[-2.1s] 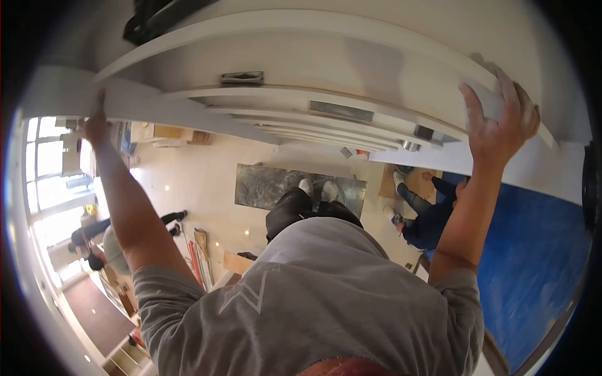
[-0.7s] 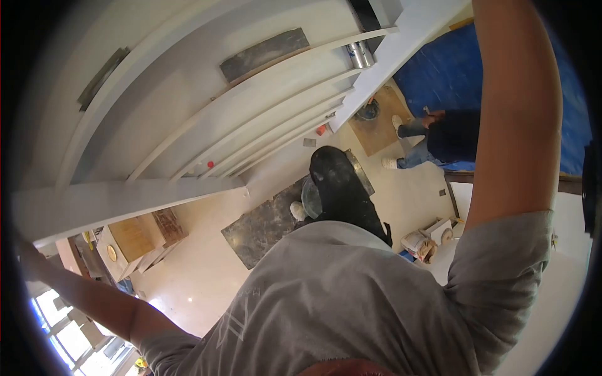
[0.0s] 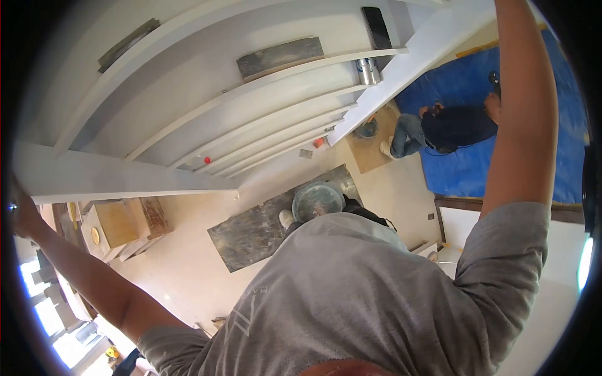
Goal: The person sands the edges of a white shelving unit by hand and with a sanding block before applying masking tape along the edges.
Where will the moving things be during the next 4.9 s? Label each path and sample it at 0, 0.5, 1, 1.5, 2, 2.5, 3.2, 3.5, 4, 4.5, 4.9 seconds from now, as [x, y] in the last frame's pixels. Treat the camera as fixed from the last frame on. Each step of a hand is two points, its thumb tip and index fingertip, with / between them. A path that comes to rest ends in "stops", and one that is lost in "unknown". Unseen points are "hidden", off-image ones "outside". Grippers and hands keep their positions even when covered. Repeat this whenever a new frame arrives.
roll of masking tape: hidden hidden hidden [327, 291] [345, 268] [332, 265] [341, 265] [339, 279] [359, 297] [343, 305] [322, 299]

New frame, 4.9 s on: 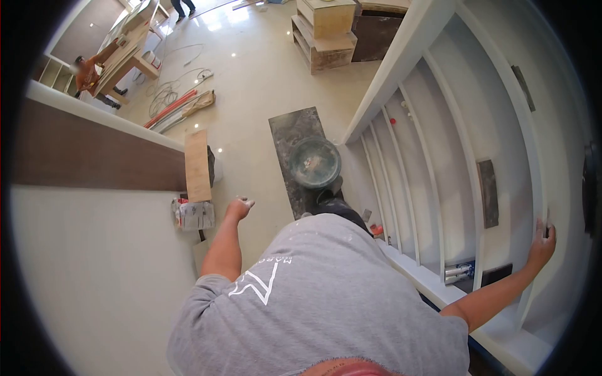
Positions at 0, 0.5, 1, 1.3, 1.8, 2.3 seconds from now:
roll of masking tape: [245, 202] [252, 141] [327, 14] hidden hidden hidden
left hand: [254, 202]/[246, 198] [275, 141]/[265, 137] [346, 25]/[337, 14] unknown
right hand: [541, 221]/[549, 224] [539, 225]/[545, 230] [546, 198]/[545, 216] [548, 207]/[544, 226] [549, 209]/[546, 223] unknown

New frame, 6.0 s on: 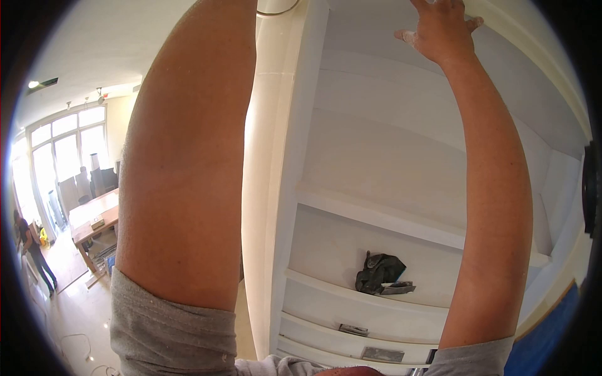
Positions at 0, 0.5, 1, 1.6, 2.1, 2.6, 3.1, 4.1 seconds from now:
roll of masking tape: hidden hidden hidden [228, 201] [240, 335] [239, 349] [241, 358] [254, 358]

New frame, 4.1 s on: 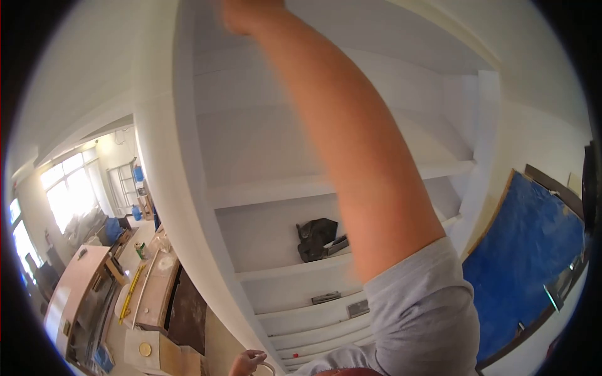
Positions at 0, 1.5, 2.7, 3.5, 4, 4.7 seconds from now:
roll of masking tape: [264, 368] [287, 354] [317, 297] [292, 311] [251, 337] [224, 352]
left hand: [264, 355]/[262, 352] [291, 342]/[285, 339] [322, 316]/[316, 306] [299, 324]/[289, 317] [263, 347]/[252, 343] [235, 360]/[225, 358]
right hand: [228, 4]/outside [420, 87]/[425, 88] [333, 306]/[332, 292] [405, 42]/[432, 19] [252, 4]/outside [173, 8]/outside

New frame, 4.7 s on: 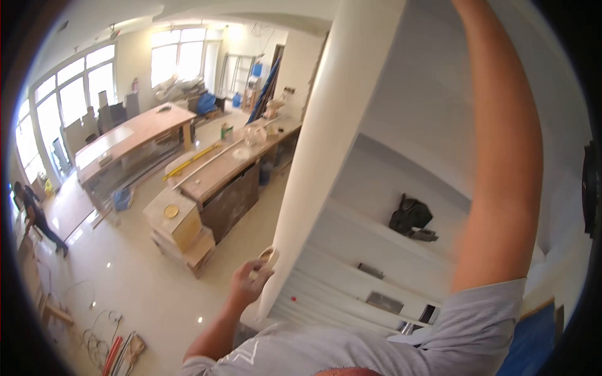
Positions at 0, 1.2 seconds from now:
roll of masking tape: [267, 258] [302, 152]
left hand: [271, 272]/[263, 263] [324, 155]/[303, 132]
right hand: outside [365, 327]/[367, 327]

